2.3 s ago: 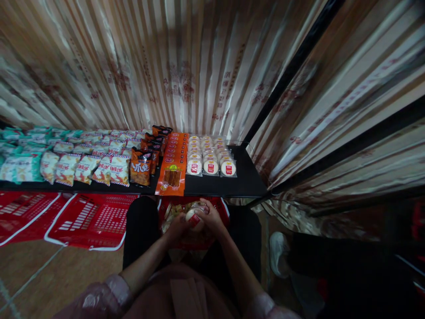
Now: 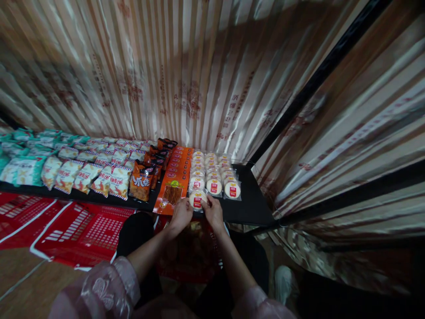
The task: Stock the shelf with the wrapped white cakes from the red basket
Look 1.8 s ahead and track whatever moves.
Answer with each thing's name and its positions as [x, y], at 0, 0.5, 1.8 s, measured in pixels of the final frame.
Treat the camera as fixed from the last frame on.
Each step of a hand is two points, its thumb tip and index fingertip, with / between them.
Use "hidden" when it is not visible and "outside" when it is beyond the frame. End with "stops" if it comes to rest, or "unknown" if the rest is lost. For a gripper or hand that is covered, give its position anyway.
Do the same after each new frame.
wrapped white cake with red label: [197, 200] [197, 194] [197, 191]
left hand: [189, 207]/[192, 204] [191, 200]/[195, 198] [192, 200]/[194, 191]

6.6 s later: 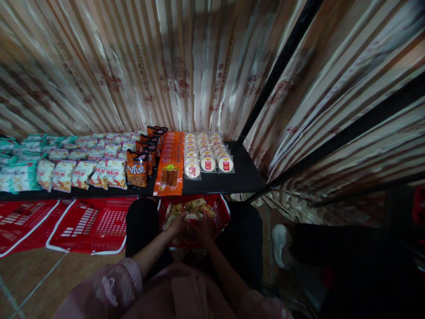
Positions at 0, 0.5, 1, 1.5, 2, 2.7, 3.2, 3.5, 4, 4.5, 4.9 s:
wrapped white cake with red label: [192, 218] [194, 216] [202, 210] [209, 203] [210, 193] [211, 182] [211, 177] [211, 175] [211, 171] stops
left hand: [186, 223]/[191, 215] [190, 222]/[193, 212] [193, 214]/[196, 211] [197, 203]/[201, 200] [199, 191]/[204, 187] [202, 184]/[205, 176] [203, 181]/[205, 172] [205, 182]/[207, 175] [207, 184]/[212, 176] [207, 185]/[213, 178] [207, 186]/[213, 180]
right hand: [192, 224]/[198, 212] [194, 224]/[194, 214] [202, 214]/[206, 210] [208, 203]/[214, 199] [211, 192]/[216, 187] [215, 183]/[219, 176] [215, 178]/[219, 174] [216, 176]/[219, 171] [216, 173]/[220, 167] [217, 177]/[217, 170] [217, 179]/[215, 170]

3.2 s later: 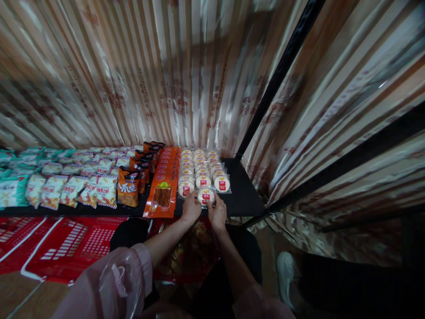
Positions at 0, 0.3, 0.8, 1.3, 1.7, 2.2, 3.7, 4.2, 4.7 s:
wrapped white cake with red label: [206, 197] [206, 194] [206, 190] stops
left hand: [196, 202]/[198, 192] [198, 204]/[200, 195] [200, 206]/[206, 197] [200, 207]/[207, 199] [200, 208]/[207, 202] [198, 215]/[207, 209] [165, 253]/[168, 246] [165, 253]/[169, 247] [166, 245]/[170, 243]

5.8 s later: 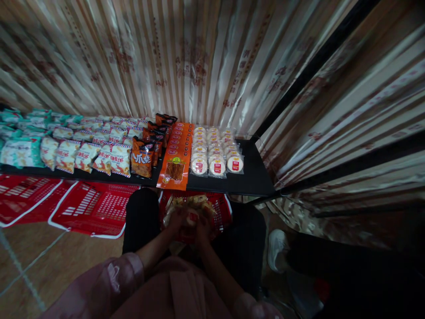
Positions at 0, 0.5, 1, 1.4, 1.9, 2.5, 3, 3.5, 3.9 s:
wrapped white cake with red label: [191, 217] [196, 214] [200, 213] [201, 208] [209, 205] [208, 196] [208, 192] [230, 183] [241, 176]
left hand: [186, 211]/[186, 211] [194, 216]/[193, 212] [198, 216]/[199, 213] [199, 211]/[202, 209] [208, 205]/[207, 201] [201, 194]/[201, 193] [199, 191]/[201, 184] [219, 185]/[220, 176] [234, 181]/[233, 170]

